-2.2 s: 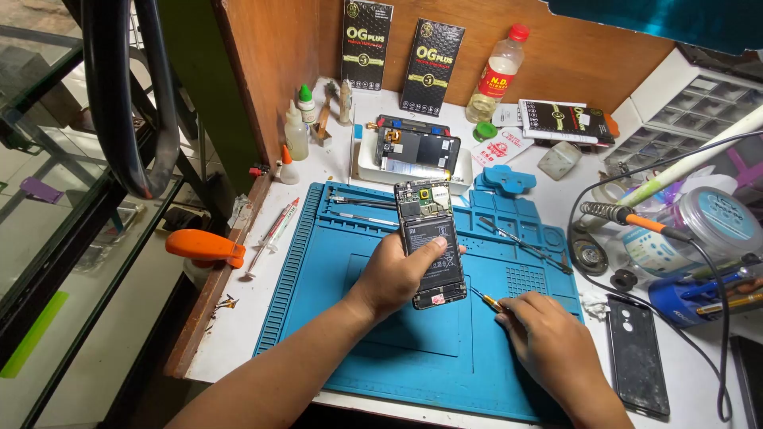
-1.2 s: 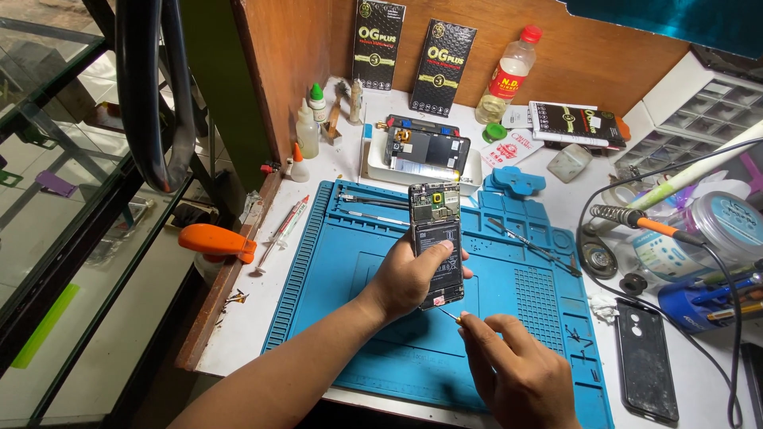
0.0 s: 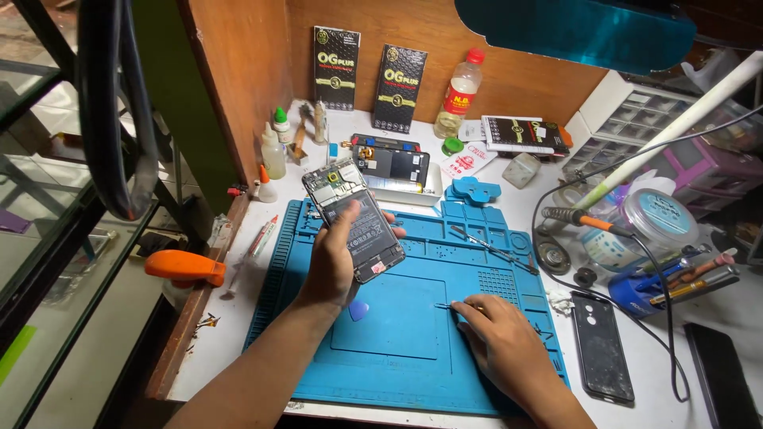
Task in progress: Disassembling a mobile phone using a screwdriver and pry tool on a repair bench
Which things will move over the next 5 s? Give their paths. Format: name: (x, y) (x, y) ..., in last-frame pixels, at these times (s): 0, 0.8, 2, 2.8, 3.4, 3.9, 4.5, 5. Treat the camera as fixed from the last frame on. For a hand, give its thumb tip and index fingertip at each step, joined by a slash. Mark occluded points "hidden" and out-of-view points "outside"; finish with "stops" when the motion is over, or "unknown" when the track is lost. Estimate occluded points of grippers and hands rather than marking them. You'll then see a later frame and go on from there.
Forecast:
opened smartphone with exposed battery: (354, 220) (339, 214) (381, 248) (381, 249) (383, 250) (383, 250) (390, 253) (391, 252)
gold precision screwdriver: (463, 309) (479, 311) stops
thin metal tweezers: hidden hidden hidden hidden (705, 301) (756, 312) (533, 355) (436, 327)
left hand: (354, 205)/(386, 212) (322, 194)/(363, 194) (373, 226)/(406, 229) (376, 227)/(406, 232) (376, 228)/(406, 231) (376, 228)/(408, 232) (386, 229)/(418, 239) (389, 234)/(417, 245)
right hand: (467, 330)/(454, 304) outside (678, 312)/(683, 309) (726, 290)/(729, 279) (702, 298)/(710, 297) (735, 305)/(738, 305) (514, 368)/(517, 310) (437, 349)/(428, 309)

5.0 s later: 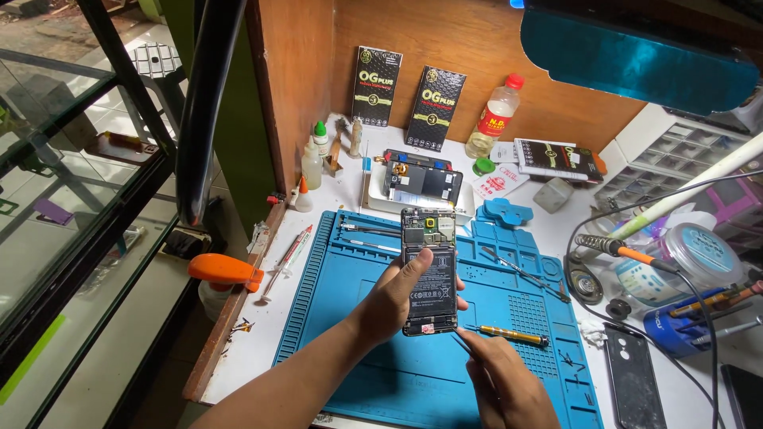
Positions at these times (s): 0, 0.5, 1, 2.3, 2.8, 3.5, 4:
thin metal tweezers: (467, 349) (449, 348) (445, 344) (439, 340) stops
left hand: (429, 253)/(454, 265) (423, 250)/(453, 264) (416, 249)/(449, 257) stops
right hand: (468, 372)/(460, 330) (451, 356)/(448, 336) (448, 351)/(444, 334) (436, 349)/(438, 338) (442, 348)/(441, 332) (442, 349)/(441, 330) (437, 347)/(439, 340)

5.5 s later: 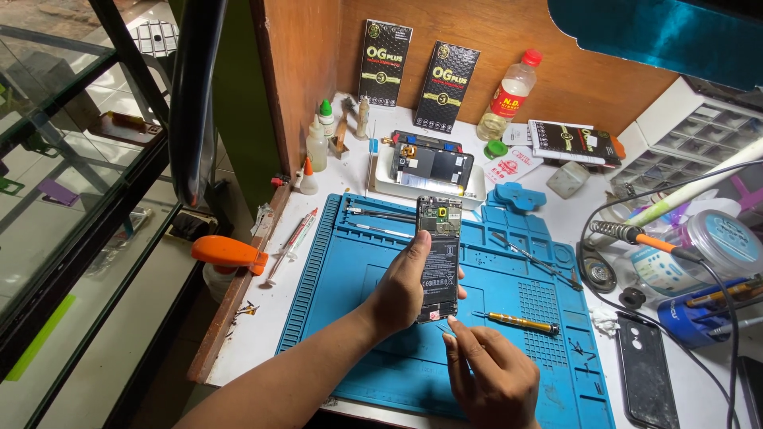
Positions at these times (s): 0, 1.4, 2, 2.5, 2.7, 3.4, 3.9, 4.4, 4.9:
opened smartphone with exposed battery: (438, 259) (440, 260) (440, 261) (444, 264) (443, 264) (443, 264) (443, 265) (448, 269) (448, 270)
left hand: (421, 231)/(460, 248) (424, 235)/(459, 254) (427, 238)/(460, 249) (430, 239)/(462, 257) (427, 238)/(463, 256) (425, 240)/(466, 258) (425, 242)/(465, 259) (431, 244)/(470, 271) (432, 244)/(469, 277)
right hand: (446, 338)/(450, 321) (445, 340)/(445, 322) (445, 338)/(443, 323) (448, 338)/(444, 325) (439, 348)/(435, 337) (446, 340)/(448, 327) (445, 341)/(447, 327) stops

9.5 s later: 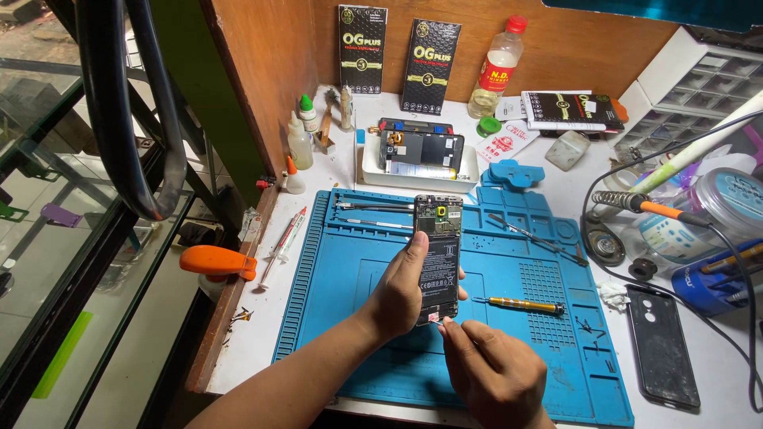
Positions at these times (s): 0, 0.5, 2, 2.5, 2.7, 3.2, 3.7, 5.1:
thin metal tweezers: (444, 327) (449, 328) (457, 325) (691, 335) outside hidden hidden hidden
left hand: (420, 232)/(459, 255) (418, 232)/(460, 253) (420, 231)/(463, 256) (407, 232)/(458, 244) (404, 231)/(456, 243) (400, 225)/(450, 240) (400, 225)/(450, 238) (408, 220)/(463, 237)
right hand: (442, 333)/(447, 325) (447, 334)/(453, 324) (457, 325)/(462, 318) (682, 350)/(693, 295) outside outside outside unknown

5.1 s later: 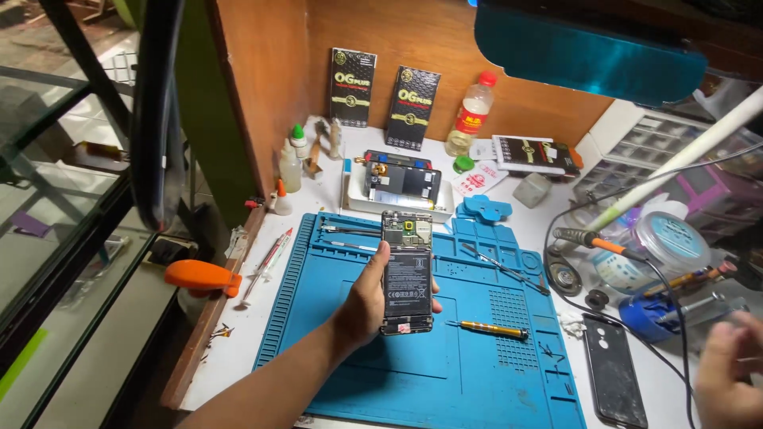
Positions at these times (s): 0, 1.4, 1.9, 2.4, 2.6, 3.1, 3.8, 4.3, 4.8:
opened smartphone with exposed battery: (407, 273) (411, 274) (410, 271) (405, 270) (416, 277) (391, 253) (392, 257) (395, 258) (398, 257)
gold precision screwdriver: (489, 329) (437, 353) (429, 343) (425, 339) (434, 341) (419, 315) (427, 320) stops
left hand: (385, 242)/(434, 261) (394, 253)/(434, 271) (397, 253)/(427, 258) (389, 248)/(428, 257) (401, 258)/(436, 264) (377, 236)/(410, 240) (377, 238)/(412, 243) (382, 241)/(414, 245) (388, 246)/(415, 245)

